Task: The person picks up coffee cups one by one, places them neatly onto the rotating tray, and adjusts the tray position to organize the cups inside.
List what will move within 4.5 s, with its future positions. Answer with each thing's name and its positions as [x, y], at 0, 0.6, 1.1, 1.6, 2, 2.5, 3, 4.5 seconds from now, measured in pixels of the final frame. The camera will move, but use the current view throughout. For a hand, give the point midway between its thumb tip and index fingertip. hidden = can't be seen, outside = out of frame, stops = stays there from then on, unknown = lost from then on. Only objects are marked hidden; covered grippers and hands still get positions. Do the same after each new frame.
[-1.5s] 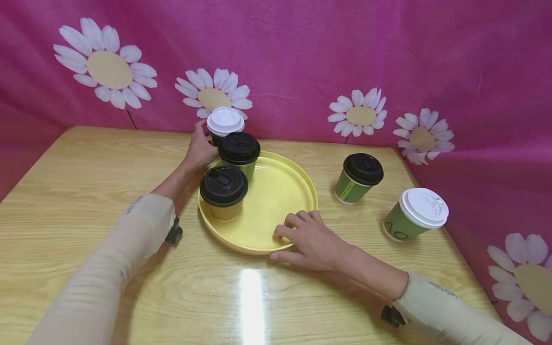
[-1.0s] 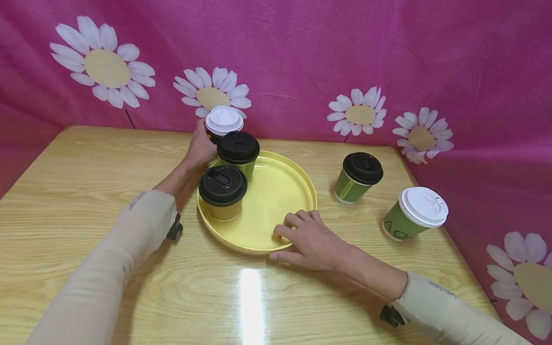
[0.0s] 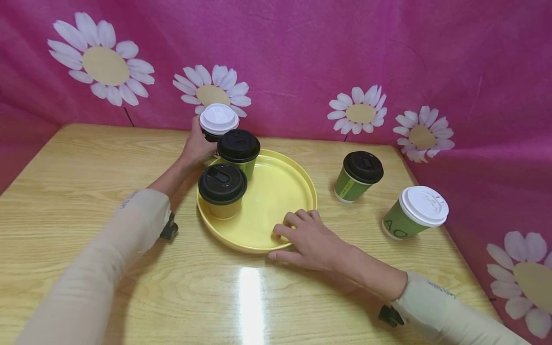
black coffee cup with white lid: [218, 125] [211, 129] [202, 133] [193, 138] [190, 144] [187, 150] [177, 154] [160, 183]
left hand: [223, 130] [216, 130] [207, 133] [198, 138] [195, 145] [192, 150] [183, 154] [167, 182]

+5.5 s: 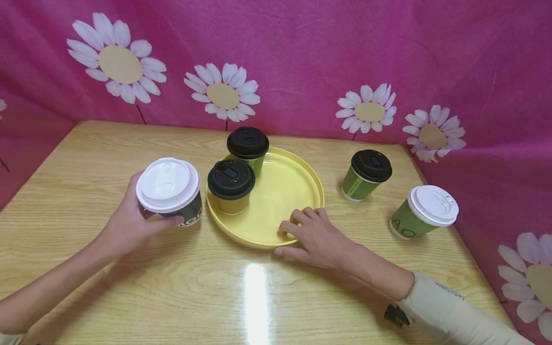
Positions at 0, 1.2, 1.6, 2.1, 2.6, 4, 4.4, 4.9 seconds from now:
black coffee cup with white lid: [172, 194] [198, 202] [208, 203] [220, 202] [234, 204] [259, 205] [262, 206] [265, 206]
left hand: [179, 192] [204, 203] [215, 203] [225, 202] [236, 205] [260, 206] [263, 207] [266, 208]

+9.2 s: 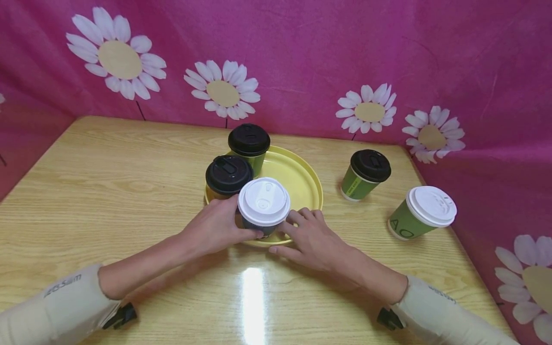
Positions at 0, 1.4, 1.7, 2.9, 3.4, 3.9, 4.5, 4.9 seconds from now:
left hand: [264, 212] [246, 216] [239, 214] [261, 214] [273, 210] stops

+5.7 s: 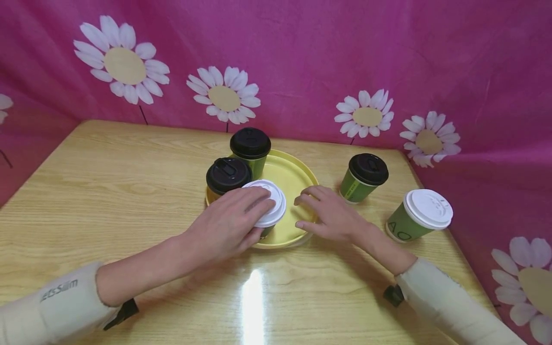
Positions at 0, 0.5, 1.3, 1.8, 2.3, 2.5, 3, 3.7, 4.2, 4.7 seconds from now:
black coffee cup with white lid: [262, 210] [260, 210] [259, 209] [254, 207] [249, 205] [247, 203] [244, 202] [240, 198] [237, 197] [235, 193]
tan coffee cup with black lid: [229, 182] [229, 182] [229, 182] [230, 175] [230, 171] [230, 169] [232, 166] [234, 162] [237, 159] [240, 158]
green coffee cup with black lid: [250, 152] [250, 152] [250, 152] [258, 151] [262, 151] [264, 151] [267, 152] [271, 153] [274, 154] [277, 155]
left hand: [270, 212] [269, 212] [266, 211] [260, 210] [253, 208] [251, 207] [246, 205] [240, 202] [236, 199] [232, 196]
right hand: [298, 212] [298, 205] [299, 212] [300, 219] [298, 227] [296, 228] [294, 230] [289, 234] [285, 234] [280, 238]

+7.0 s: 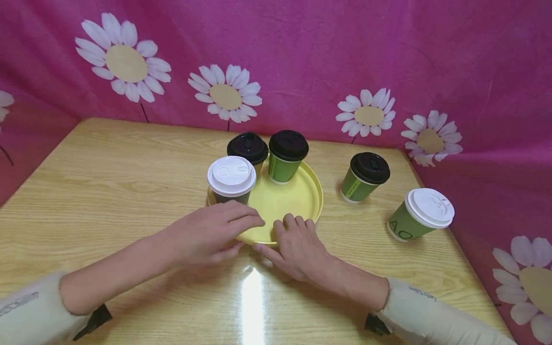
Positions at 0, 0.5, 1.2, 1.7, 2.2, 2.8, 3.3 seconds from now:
left hand: [257, 231] [258, 240] [253, 243] [252, 238] stops
right hand: [273, 241] [272, 241] [272, 242] [272, 232] [289, 214] [311, 204] [329, 202]

